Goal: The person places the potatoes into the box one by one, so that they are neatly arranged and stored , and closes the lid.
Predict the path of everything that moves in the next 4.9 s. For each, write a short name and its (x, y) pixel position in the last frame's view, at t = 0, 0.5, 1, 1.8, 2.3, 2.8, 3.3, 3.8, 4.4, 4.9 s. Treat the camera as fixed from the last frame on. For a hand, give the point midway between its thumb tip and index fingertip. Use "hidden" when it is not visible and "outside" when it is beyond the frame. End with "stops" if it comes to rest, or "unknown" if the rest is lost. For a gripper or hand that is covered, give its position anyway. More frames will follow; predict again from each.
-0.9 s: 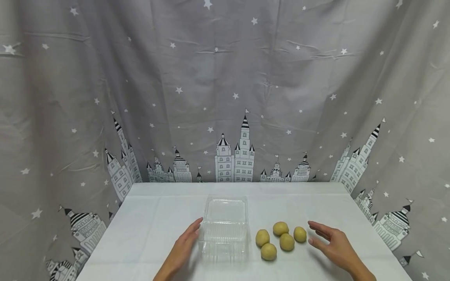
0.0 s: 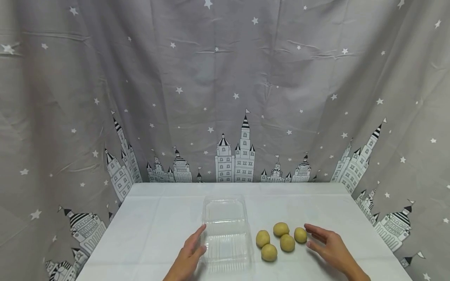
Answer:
small yellow potato: (300, 235) (300, 235) (300, 235) (307, 230) (298, 225) (285, 224) (267, 224) (252, 227) (232, 234) (219, 247)
right hand: (296, 233) (294, 234) (293, 233) (299, 227) (291, 222) (278, 221) (259, 221) (245, 224) (224, 232) (211, 245)

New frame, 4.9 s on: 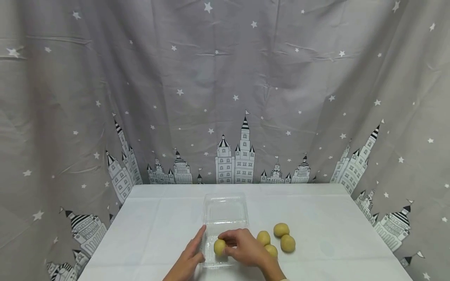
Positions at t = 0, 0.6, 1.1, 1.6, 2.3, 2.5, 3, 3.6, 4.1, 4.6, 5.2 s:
small yellow potato: (220, 247) (210, 256) (210, 257) (215, 256) stops
right hand: (212, 245) (202, 254) (201, 255) (205, 248) (218, 239) (224, 236) (243, 234) (273, 235) (292, 237) (293, 237) (289, 238)

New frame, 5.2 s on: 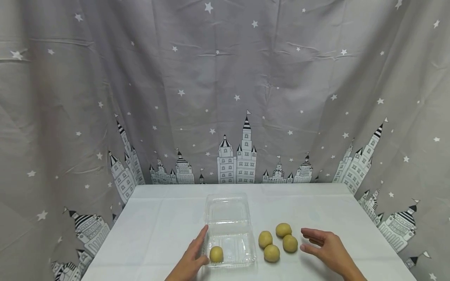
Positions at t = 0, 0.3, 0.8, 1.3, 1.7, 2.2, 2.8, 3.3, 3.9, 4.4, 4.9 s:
small yellow potato: (290, 244) (290, 244) (289, 243) (289, 243) (289, 244) (292, 243) (295, 243) (298, 241) (295, 235) (286, 228) (276, 222)
right hand: (291, 238) (287, 239) (283, 241) (281, 242) (282, 243) (285, 242) (289, 242) (291, 239) (288, 232) (279, 225) (268, 219)

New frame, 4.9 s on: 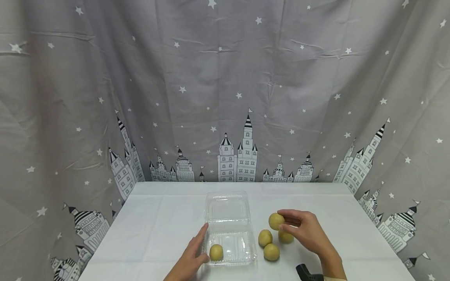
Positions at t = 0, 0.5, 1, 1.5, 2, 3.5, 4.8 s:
small yellow potato: (276, 222) (266, 220) (250, 221) (234, 226) (223, 233) (213, 240) (215, 238)
right hand: (269, 218) (258, 218) (243, 218) (227, 224) (215, 230) (205, 238) (213, 232)

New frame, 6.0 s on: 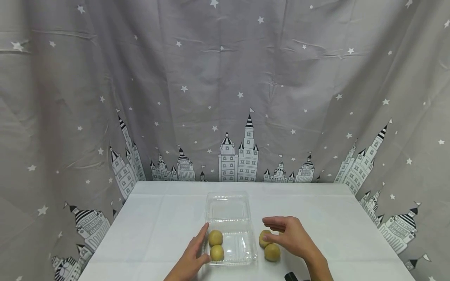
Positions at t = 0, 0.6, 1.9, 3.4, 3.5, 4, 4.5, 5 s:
small yellow potato: (272, 252) (272, 252) (272, 252) (272, 252) (272, 252) (274, 244) (264, 231) (248, 235)
right hand: (254, 228) (273, 236) (274, 251) (263, 250) (265, 249) (266, 241) (255, 229) (240, 233)

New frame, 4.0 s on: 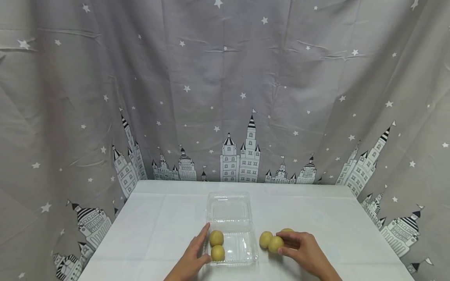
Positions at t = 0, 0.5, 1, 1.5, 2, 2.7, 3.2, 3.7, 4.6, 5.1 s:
small yellow potato: (276, 245) (265, 232) (249, 236) (239, 242) (234, 249) (229, 254) (229, 253) (231, 253) (229, 248) (229, 248)
right hand: (268, 242) (257, 230) (241, 234) (230, 239) (225, 247) (220, 253) (220, 253) (222, 251) (235, 236) (251, 230)

